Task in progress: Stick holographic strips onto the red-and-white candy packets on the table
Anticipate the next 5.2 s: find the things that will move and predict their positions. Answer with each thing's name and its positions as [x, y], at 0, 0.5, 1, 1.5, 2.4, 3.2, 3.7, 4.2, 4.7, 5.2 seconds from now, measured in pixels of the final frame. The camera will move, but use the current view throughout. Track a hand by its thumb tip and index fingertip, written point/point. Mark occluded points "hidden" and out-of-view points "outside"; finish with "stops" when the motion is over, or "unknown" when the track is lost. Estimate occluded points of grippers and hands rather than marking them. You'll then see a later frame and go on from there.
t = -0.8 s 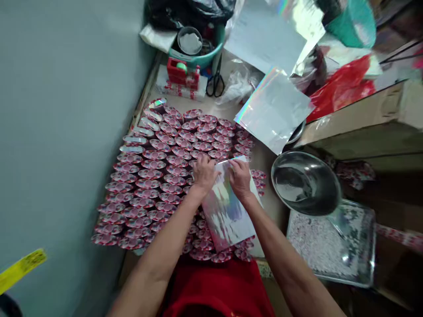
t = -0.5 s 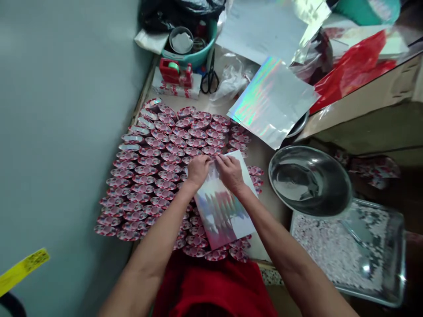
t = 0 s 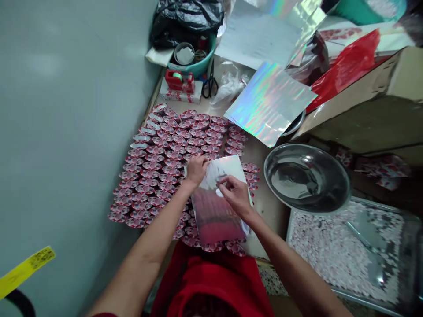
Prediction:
holographic strip: [221, 179] [187, 182] [163, 188] [146, 171] [136, 154] stops
holographic strip: [219, 192] [202, 207] [178, 211] hidden hidden [136, 167] [128, 165] [133, 162] stops
left hand: [209, 162]/[209, 162] [177, 173]/[188, 179] [157, 179]/[167, 185] [141, 169]/[144, 171] [130, 153]/[133, 155] [129, 168]/[136, 170] [123, 163]/[127, 165] [129, 161]/[130, 162] [127, 159]/[124, 158] [224, 165]/[222, 158]
right hand: [219, 184]/[220, 185] [191, 184]/[199, 187] [166, 188]/[177, 192] [148, 170]/[155, 173] [143, 154]/[145, 156] [130, 147]/[141, 154] [130, 163]/[140, 161] [138, 160]/[141, 160] [145, 161]/[146, 157] [232, 166]/[230, 158]

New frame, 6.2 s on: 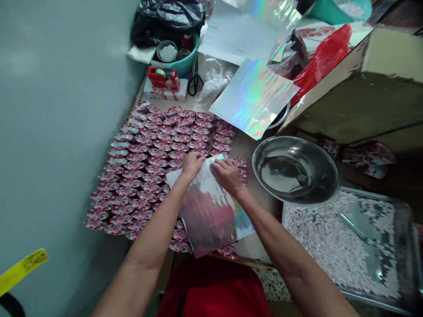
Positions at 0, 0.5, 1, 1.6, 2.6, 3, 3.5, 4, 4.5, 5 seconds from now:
holographic strip: hidden [207, 185] [178, 191] [111, 172] stops
holographic strip: hidden hidden hidden hidden hidden hidden [211, 178] [177, 189] [128, 195] [111, 178]
left hand: [204, 158]/[205, 160] [199, 158]/[202, 160] [174, 186]/[176, 187] [102, 169]/[105, 169] unknown
right hand: [213, 169]/[211, 166] [212, 188]/[218, 192] [181, 193]/[189, 193] [117, 172]/[122, 173] [139, 175]/[144, 165] [210, 170]/[210, 159] [212, 183]/[211, 180] [177, 198]/[187, 198] [129, 195]/[139, 198] [116, 178]/[121, 180]

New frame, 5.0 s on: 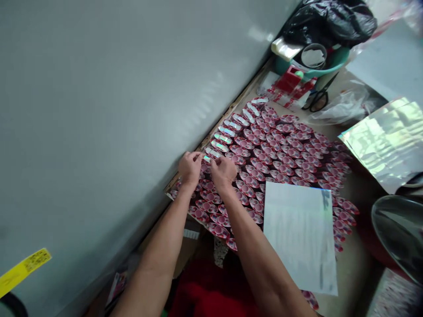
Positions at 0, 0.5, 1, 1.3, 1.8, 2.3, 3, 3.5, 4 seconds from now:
holographic strip: hidden hidden hidden hidden hidden hidden [346, 239] [270, 226] [241, 230]
holographic strip: hidden hidden hidden hidden hidden hidden hidden [313, 286] [264, 269]
left hand: [202, 153]/[201, 154] [203, 155]/[201, 156] [202, 154]/[199, 152] [204, 154]/[196, 148] [317, 192]/[316, 188] [316, 186]/[314, 189] [315, 209]/[323, 223] [259, 202]/[267, 213] [237, 221]/[232, 216]
right hand: [213, 160]/[213, 164] [214, 161]/[214, 163] [215, 160]/[226, 154] [231, 170]/[236, 162] [340, 200]/[336, 189] [326, 211]/[322, 196] [370, 252]/[342, 234] [297, 252]/[278, 229] [247, 242]/[249, 240]

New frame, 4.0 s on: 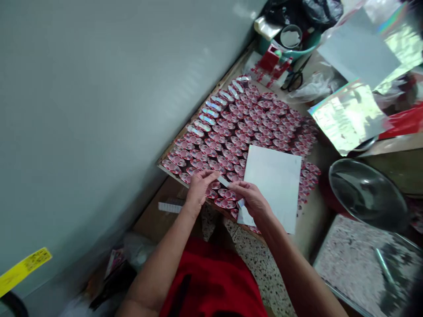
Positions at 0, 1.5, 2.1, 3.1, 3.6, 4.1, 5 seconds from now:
holographic sticker sheet: [271, 188] [271, 188] [271, 188] [271, 188] [271, 188] [271, 188] [275, 204]
holographic strip: [224, 181] [193, 140] stops
holographic strip: [241, 203] [200, 150] [192, 149] [184, 145] stops
left hand: [220, 173]/[217, 174] [186, 136]/[182, 131] [188, 148]/[188, 152] [179, 143]/[178, 145] [178, 143]/[176, 140] [186, 140]/[179, 135] [266, 181]/[268, 166]
right hand: [227, 185]/[230, 188] [199, 140]/[208, 139] [192, 133]/[200, 142] [192, 145]/[196, 140] [190, 144]/[198, 141] [247, 157]/[249, 155] [307, 192]/[299, 185]

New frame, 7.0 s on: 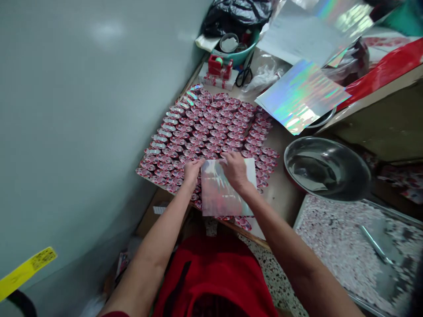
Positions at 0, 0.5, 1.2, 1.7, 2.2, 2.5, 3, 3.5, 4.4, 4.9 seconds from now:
holographic strip: hidden hidden [177, 175] [165, 180] [151, 167] [151, 166] [152, 168] [144, 167] [149, 166] [149, 166]
holographic strip: hidden hidden [173, 190] [161, 185] [153, 181] [154, 180] [152, 179] [141, 178] [144, 173] [143, 172]
left hand: [208, 158]/[206, 162] [205, 162]/[204, 166] [170, 162]/[183, 170] [162, 178]/[163, 180] [141, 164]/[143, 165] [142, 164]/[145, 165] [143, 164]/[139, 162] [136, 177]/[141, 180] [140, 170]/[141, 171] unknown
right hand: [224, 160]/[223, 155] [205, 175]/[201, 165] [173, 175]/[180, 179] [165, 181]/[172, 185] [153, 167]/[156, 170] [154, 168]/[157, 170] [155, 166]/[158, 166] [145, 164]/[151, 169] [149, 174]/[152, 172] [149, 173]/[153, 171]

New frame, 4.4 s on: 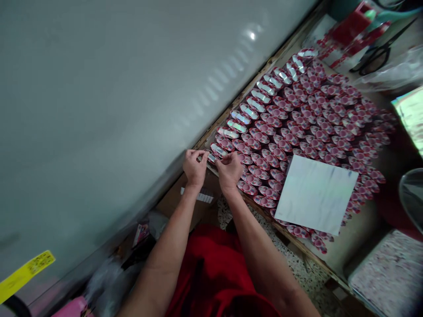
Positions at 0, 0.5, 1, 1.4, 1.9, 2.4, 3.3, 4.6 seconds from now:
holographic strip: hidden hidden hidden hidden [323, 184] [318, 191] [260, 189] [228, 172]
right hand: [217, 160]/[222, 159] [217, 158]/[220, 157] [330, 177]/[323, 177] [308, 163]/[306, 153] [321, 191]/[318, 192] [351, 200]/[338, 196] [272, 207]/[262, 182] [236, 174]/[244, 178]

